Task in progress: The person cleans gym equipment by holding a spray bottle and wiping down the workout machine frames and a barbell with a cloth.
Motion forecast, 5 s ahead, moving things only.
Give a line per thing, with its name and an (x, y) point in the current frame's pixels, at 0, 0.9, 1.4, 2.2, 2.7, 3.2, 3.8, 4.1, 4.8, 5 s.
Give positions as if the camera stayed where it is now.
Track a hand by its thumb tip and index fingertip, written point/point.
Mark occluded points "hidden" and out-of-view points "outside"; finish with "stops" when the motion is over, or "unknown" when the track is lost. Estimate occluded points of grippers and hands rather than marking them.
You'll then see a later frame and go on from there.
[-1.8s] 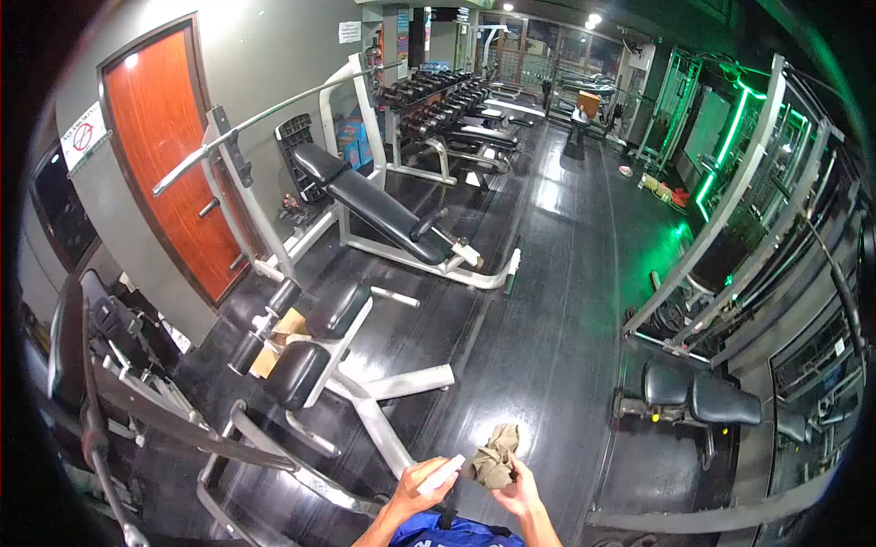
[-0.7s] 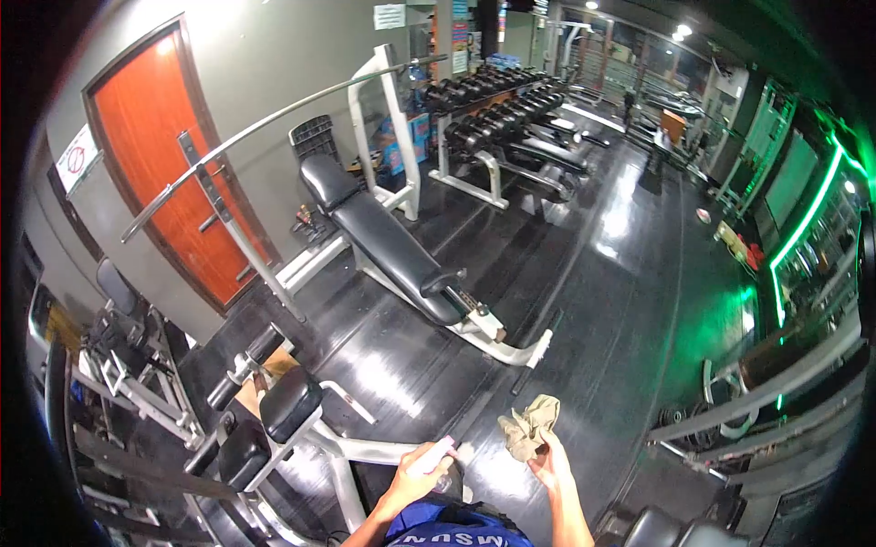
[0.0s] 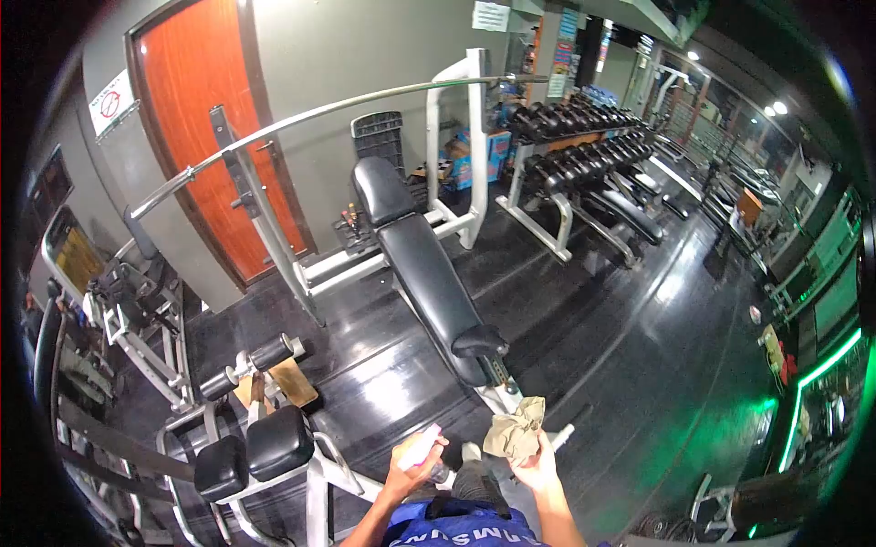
pink and white spray bottle: (423, 451) (319, 307) (240, 255) (198, 220) (190, 228) (185, 224) (181, 213) (169, 214) (166, 199) (169, 194)
beige cleaning cloth: (516, 431) (387, 246) (293, 217) (220, 164) (224, 172) (218, 173) (225, 170) (214, 163) stops
left hand: (441, 448)/(442, 434) (329, 299)/(325, 294) (248, 247)/(245, 243) (204, 213)/(202, 211) (194, 221)/(190, 221) (190, 217)/(189, 216) (182, 217)/(183, 215) (175, 211)/(175, 204) (170, 197)/(172, 193) (173, 191)/(176, 186)
right hand: (541, 427)/(522, 423) (398, 235)/(384, 244) (290, 219)/(293, 217) (221, 168)/(218, 160) (221, 180)/(219, 171) (216, 175)/(219, 168) (225, 166)/(228, 167) (217, 155)/(220, 151) (202, 153)/(218, 143) (206, 152)/(222, 144)

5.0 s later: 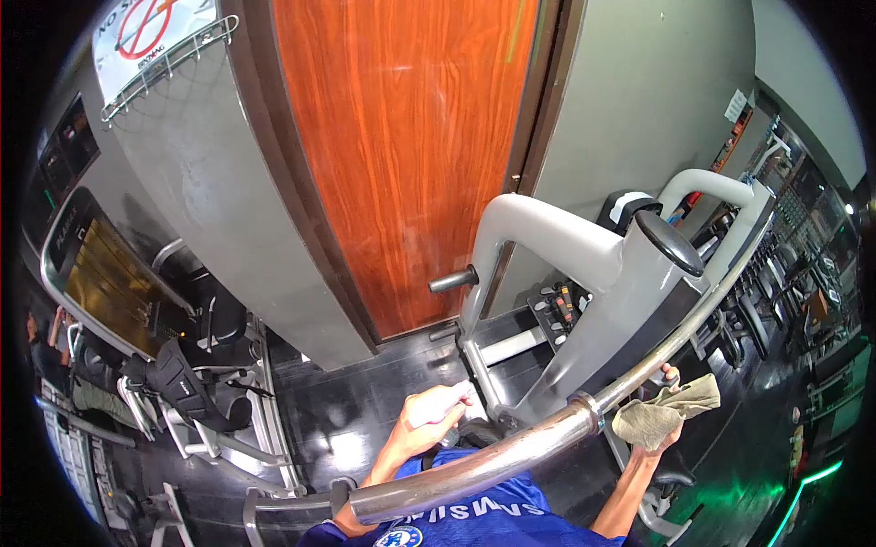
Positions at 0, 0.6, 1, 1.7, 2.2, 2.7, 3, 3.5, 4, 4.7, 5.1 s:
pink and white spray bottle: (441, 408) (479, 389) (445, 387) (308, 415) (322, 372) (440, 293) (496, 280) (566, 261) (560, 250) (496, 277) (485, 277)
beige cleaning cloth: (662, 412) (659, 412) (660, 409) (459, 435) (411, 415) (472, 384) (487, 389) (525, 380) (569, 342) (623, 276) (621, 289)
left hand: (461, 407)/(467, 391) (497, 398)/(511, 378) (461, 400)/(476, 386) (321, 420)/(324, 414) (337, 381)/(345, 369) (459, 309)/(474, 294) (510, 293)/(526, 283) (581, 269)/(591, 264) (574, 259)/(590, 254) (502, 293)/(513, 293) (490, 294)/(498, 295)
right hand: (681, 415)/(679, 371) (678, 408)/(673, 377) (676, 410)/(671, 381) (472, 441)/(461, 428) (420, 416)/(426, 402) (477, 386)/(482, 377) (490, 393)/(498, 383) (515, 376)/(537, 379) (553, 345)/(581, 341) (617, 294)/(648, 275) (611, 303)/(628, 290)

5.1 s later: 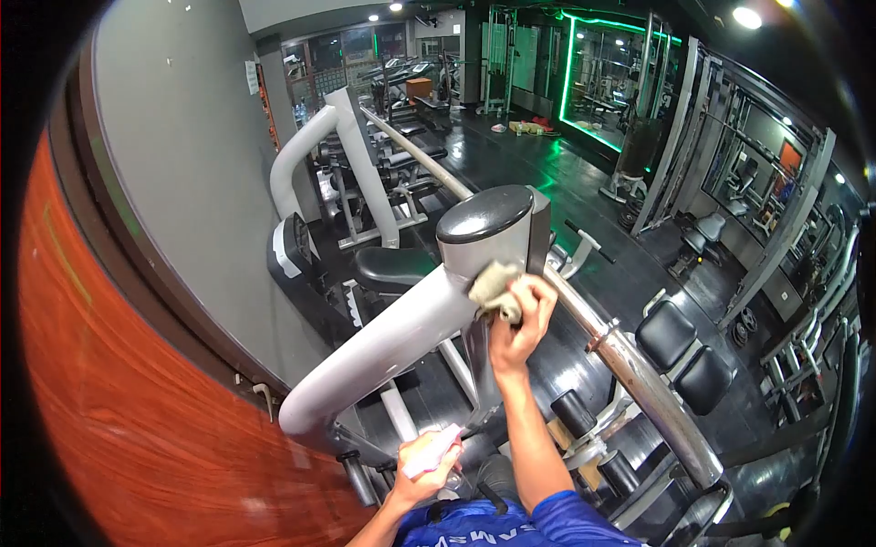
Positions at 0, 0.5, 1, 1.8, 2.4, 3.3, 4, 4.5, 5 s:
beige cleaning cloth: (497, 290) (494, 330) (496, 329) (517, 294) (500, 333) (527, 320) (515, 328) (527, 328) (528, 340)
right hand: (505, 305)/(511, 282) (487, 339)/(507, 320) (486, 344)/(503, 321) (512, 300)/(533, 282) (494, 344)/(505, 322) (528, 319)/(540, 300) (511, 340)/(521, 321) (526, 335)/(541, 310) (528, 340)/(537, 329)

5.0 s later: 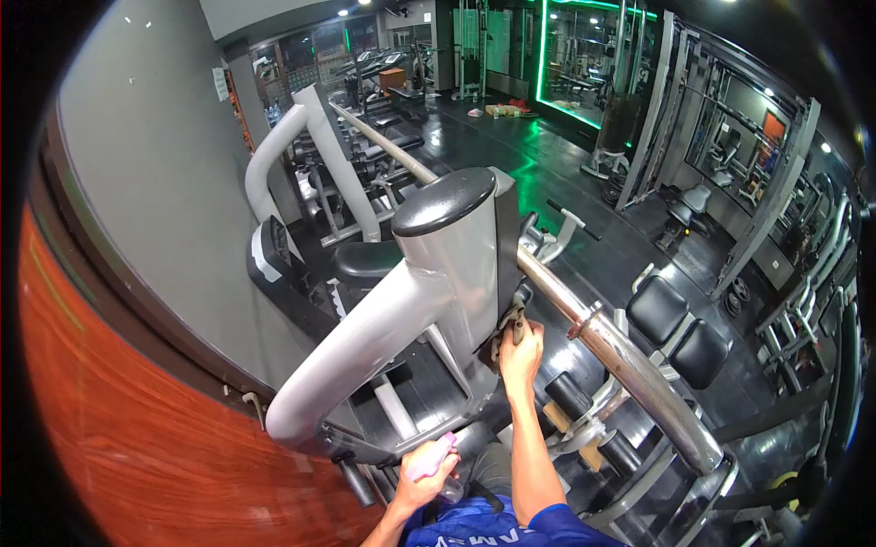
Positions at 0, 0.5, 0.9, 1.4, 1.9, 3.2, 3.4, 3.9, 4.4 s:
beige cleaning cloth: (509, 328) (502, 351) (499, 364) (504, 347) (494, 358) (451, 242) (460, 259) (486, 358) (491, 346)
left hand: (455, 458)/(456, 449) (462, 459)/(462, 450) (460, 455)/(460, 446) (453, 457)/(452, 449) (452, 458)/(451, 450) (440, 459)/(438, 449) (442, 458)/(440, 451) stops
right hand: (510, 328)/(518, 316) (506, 350)/(511, 338) (506, 357)/(511, 353) (504, 355)/(515, 337) (503, 349)/(510, 347) (434, 276)/(432, 230) (446, 291)/(449, 248) (477, 367)/(498, 343) (486, 351)/(510, 329)

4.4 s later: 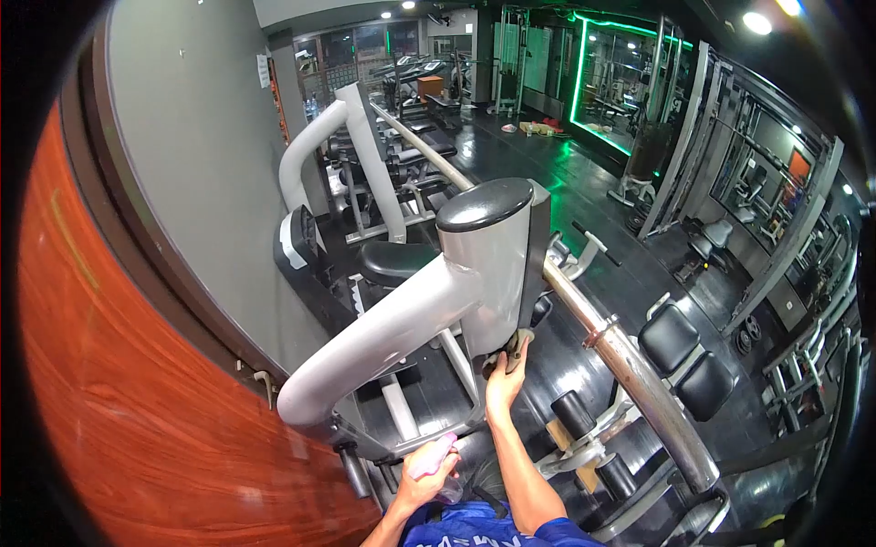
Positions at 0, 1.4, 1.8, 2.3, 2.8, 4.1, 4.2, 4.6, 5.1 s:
beige cleaning cloth: (508, 351) (498, 358) (492, 308) (468, 404) (447, 356) (493, 268) (496, 296) (482, 404) (549, 261)
right hand: (503, 355)/(527, 337) (504, 357)/(515, 344) (481, 335)/(481, 305) (470, 396)/(471, 386) (462, 342)/(453, 338) (495, 291)/(488, 264) (488, 322)/(485, 296) (488, 407)/(491, 392) (545, 275)/(567, 252)

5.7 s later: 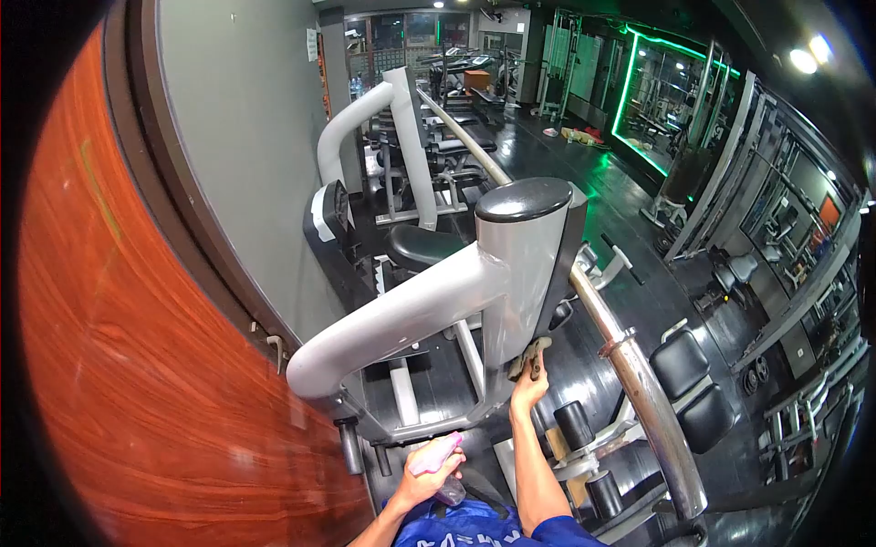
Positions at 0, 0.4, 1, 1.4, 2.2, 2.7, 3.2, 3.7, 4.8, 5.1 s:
pink and white spray bottle: (437, 459) (395, 439) (428, 376) (415, 453) (401, 494) (393, 504) (399, 499) (393, 506) (384, 519) (393, 507)
beige cleaning cloth: (530, 358) (519, 369) (557, 311) (407, 334) (388, 324) (338, 391) (417, 343) (440, 364) (372, 431) (391, 384)
left hand: (459, 457)/(459, 447) (415, 425)/(417, 416) (446, 360)/(444, 347) (432, 430)/(432, 427) (417, 481)/(413, 473) (407, 490)/(403, 483) (414, 487)/(409, 478) (409, 495)/(403, 485) (399, 504)/(393, 496) (407, 496)/(401, 488)
right hand: (529, 361)/(540, 350) (525, 369)/(526, 359) (548, 313)/(567, 292) (396, 360)/(387, 339) (386, 346)/(364, 327) (356, 401)/(344, 383) (409, 369)/(410, 339) (461, 357)/(451, 357) (377, 414)/(369, 416) (404, 380)/(398, 354)

